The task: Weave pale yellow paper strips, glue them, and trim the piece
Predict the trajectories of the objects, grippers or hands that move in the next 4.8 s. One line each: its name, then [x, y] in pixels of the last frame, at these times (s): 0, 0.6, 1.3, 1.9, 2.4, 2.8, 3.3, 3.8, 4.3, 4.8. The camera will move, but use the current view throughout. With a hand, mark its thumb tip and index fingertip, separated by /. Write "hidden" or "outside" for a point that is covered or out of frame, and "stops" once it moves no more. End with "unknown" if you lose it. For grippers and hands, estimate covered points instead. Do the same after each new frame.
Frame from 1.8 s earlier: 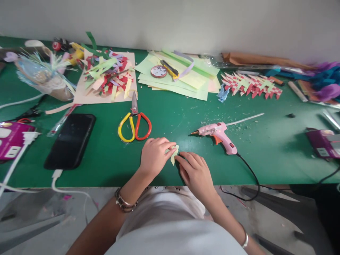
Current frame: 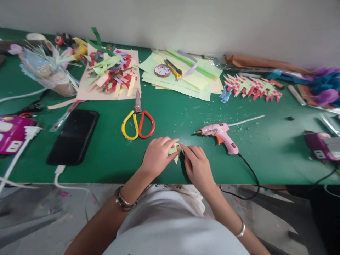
pale yellow-green woven paper fish: [175, 151] [174, 150] [174, 151] [172, 151] [171, 150] [170, 151] [170, 150] [170, 149] [161, 137] [162, 133]
left hand: [179, 151]/[179, 142] [178, 152]/[179, 142] [178, 153]/[179, 143] [173, 153]/[171, 144] [173, 147]/[171, 145] [171, 149]/[172, 148] [171, 149]/[172, 149] [170, 149]/[167, 154] [162, 140]/[161, 135] [157, 136]/[154, 135]
right hand: [187, 155]/[178, 145] [184, 155]/[177, 145] [184, 155]/[177, 146] [188, 155]/[184, 145] [181, 148]/[177, 148] [177, 145]/[176, 144] [176, 143]/[174, 145] [174, 144]/[171, 143] [173, 141]/[174, 130] [173, 138]/[175, 144]

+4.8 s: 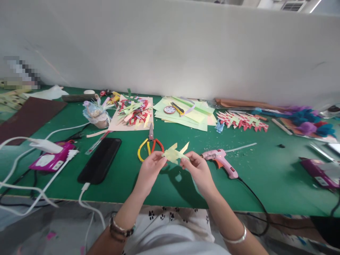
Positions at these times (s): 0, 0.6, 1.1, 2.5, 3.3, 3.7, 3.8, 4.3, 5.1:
pale yellow-green woven paper fish: [173, 154] [171, 157] [173, 157] [173, 152] [175, 153] [221, 115] [222, 115] [226, 119] [223, 118]
left hand: [169, 156]/[167, 156] [163, 157]/[162, 157] [164, 159]/[164, 154] [173, 158]/[175, 158] [170, 158]/[172, 159] [160, 163]/[164, 165] [159, 165]/[162, 167] [160, 167]/[163, 169] [162, 166]/[164, 171]
right hand: [181, 158]/[183, 163] [179, 161]/[180, 165] [181, 157]/[183, 163] [176, 161]/[172, 166] [187, 149]/[185, 154] [227, 119]/[224, 122] [227, 118]/[224, 121] [228, 118]/[229, 117] [196, 114]/[197, 111]

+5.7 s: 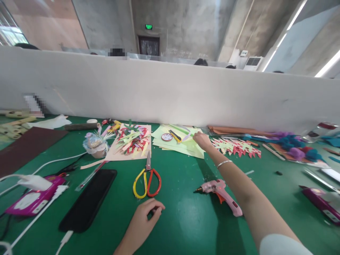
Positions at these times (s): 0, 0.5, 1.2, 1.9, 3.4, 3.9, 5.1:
pink hot glue gun: [220, 189] [220, 189] [220, 189] [220, 189] [220, 189] [220, 187] [234, 181]
long creased pale green paper sheet: [188, 132] [188, 132] [190, 134] [212, 134] [160, 194] [162, 193] [176, 225]
lavender paper strip: [187, 136] [187, 136] [187, 136] [212, 138] [132, 128] [135, 137] [135, 137]
left hand: [162, 206]/[165, 212] [162, 207]/[165, 213] [161, 206]/[164, 213] [164, 207]/[168, 206] [135, 131]/[134, 129] [148, 206]/[159, 189] [161, 228]/[156, 233]
right hand: [193, 143]/[193, 139] [197, 141]/[198, 137] [197, 142]/[199, 138] [225, 126]/[225, 131] [175, 238]/[173, 226] [223, 192]/[223, 193] [188, 221]/[190, 225]

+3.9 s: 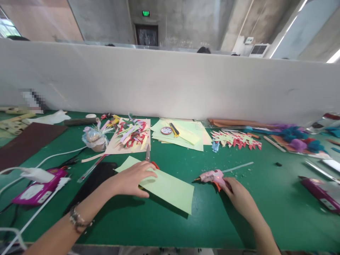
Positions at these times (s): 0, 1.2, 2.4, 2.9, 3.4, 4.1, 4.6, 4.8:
pink hot glue gun: [218, 178] [231, 172] stops
long creased pale green paper sheet: [158, 183] [173, 201] [173, 199] [171, 200] [166, 202] [171, 206] stops
left hand: [147, 196]/[157, 180] [160, 216]/[155, 220] [162, 212]/[157, 212] [151, 207]/[144, 213] [127, 211]/[124, 214] [155, 243]/[158, 211] [131, 252]/[136, 222] [139, 231]/[140, 214]
right hand: [221, 183]/[221, 183] [186, 210]/[187, 213] [183, 206]/[180, 205] [179, 198]/[182, 199] [197, 194]/[199, 194] [186, 230]/[181, 200] [207, 218]/[204, 195] [195, 210]/[186, 199]

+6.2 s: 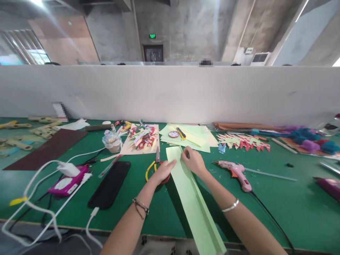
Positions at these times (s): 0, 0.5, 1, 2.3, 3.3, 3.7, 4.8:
long creased pale green paper sheet: [191, 198] [181, 212] [196, 218] [193, 208] [183, 207] [187, 208] [176, 207]
left hand: [176, 160]/[174, 165] [172, 161]/[171, 150] [177, 161]/[175, 170] [179, 164]/[181, 167] [180, 162]/[179, 169] [178, 160]/[176, 167] [175, 159]/[175, 164]
right hand: [183, 154]/[184, 157] [180, 162]/[182, 165] [178, 168]/[181, 171] [178, 161]/[185, 168] [179, 163]/[184, 170] [180, 162]/[186, 170] [175, 164]/[181, 175]

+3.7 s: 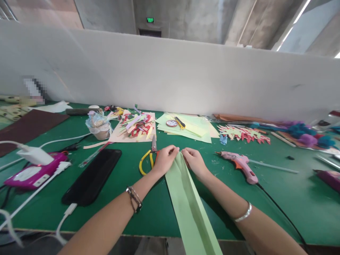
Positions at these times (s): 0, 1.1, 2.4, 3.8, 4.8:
long creased pale green paper sheet: [188, 202] [175, 201] [181, 201] [180, 191] [182, 188]
left hand: [179, 148]/[175, 156] [175, 146]/[174, 152] [171, 142]/[171, 145] [171, 141]/[167, 149] [168, 139]/[161, 149]
right hand: [181, 150]/[187, 159] [175, 151]/[181, 165] [174, 155]/[179, 164] [186, 147]/[189, 157] [185, 148]/[187, 158]

